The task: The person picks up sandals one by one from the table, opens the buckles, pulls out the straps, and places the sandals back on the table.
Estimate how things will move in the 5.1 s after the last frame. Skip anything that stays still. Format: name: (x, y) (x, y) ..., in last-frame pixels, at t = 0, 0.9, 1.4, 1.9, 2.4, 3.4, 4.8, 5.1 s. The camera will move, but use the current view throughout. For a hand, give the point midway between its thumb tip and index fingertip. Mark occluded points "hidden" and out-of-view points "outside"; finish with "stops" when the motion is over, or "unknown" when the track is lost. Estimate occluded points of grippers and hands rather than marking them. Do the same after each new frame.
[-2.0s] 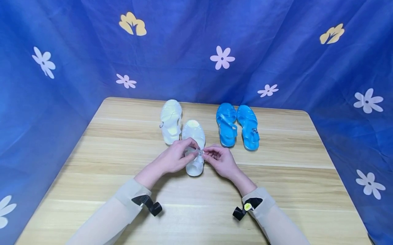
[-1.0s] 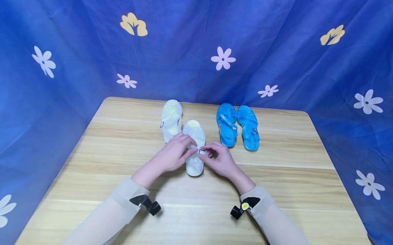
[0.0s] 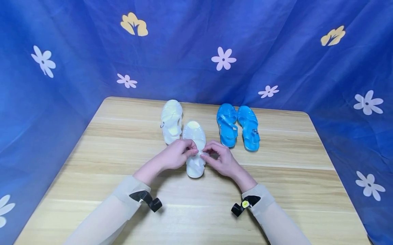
white sandal: (195, 148) (195, 148) (194, 148) (195, 149) (195, 149) (195, 149) (196, 142) (196, 137)
left hand: (185, 153) (187, 154) (185, 152) (182, 151) (180, 149) (177, 147) (181, 151) (179, 145)
right hand: (191, 155) (190, 155) (192, 156) (192, 155) (192, 155) (194, 158) (192, 152) (192, 146)

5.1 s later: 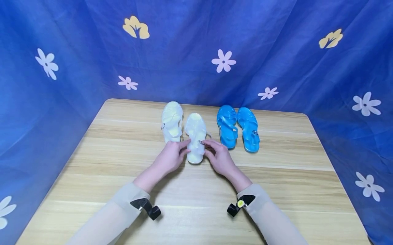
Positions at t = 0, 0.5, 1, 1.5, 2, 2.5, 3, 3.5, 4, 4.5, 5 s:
white sandal: (173, 124) (173, 124) (173, 124) (173, 124) (173, 124) (173, 124) (173, 124) (173, 125) (172, 128) (172, 137) (171, 142)
left hand: (180, 146) (180, 139) (179, 139) (171, 141) (157, 132) (150, 127) (150, 124) (153, 125) (153, 129) (152, 139) (151, 147)
right hand: (192, 146) (192, 139) (192, 140) (192, 140) (186, 137) (178, 135) (172, 132) (167, 133) (167, 139) (165, 151) (166, 160)

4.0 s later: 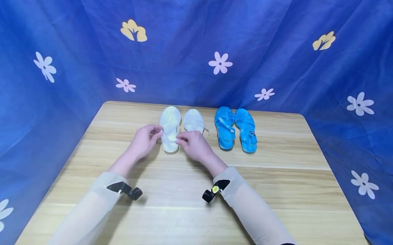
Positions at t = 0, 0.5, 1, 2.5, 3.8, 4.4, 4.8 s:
white sandal: (170, 129) (170, 138) (169, 144) (170, 150) stops
left hand: (151, 131) (150, 141) (149, 148) (146, 160) (149, 160) stops
right hand: (165, 140) (163, 152) (164, 161) (150, 155) (152, 159) stops

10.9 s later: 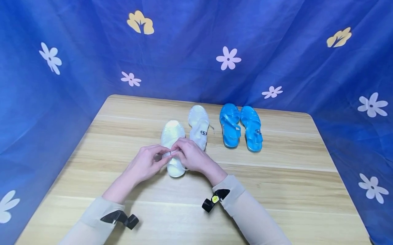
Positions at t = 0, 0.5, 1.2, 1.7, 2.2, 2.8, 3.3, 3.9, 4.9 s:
left hand: (161, 156) (161, 155) (159, 157) (156, 156) (157, 156) (156, 156) (155, 155) (155, 158) (153, 146)
right hand: (161, 153) (163, 153) (160, 155) (166, 153) (160, 154) (165, 152) (166, 149) (174, 154) (168, 151)

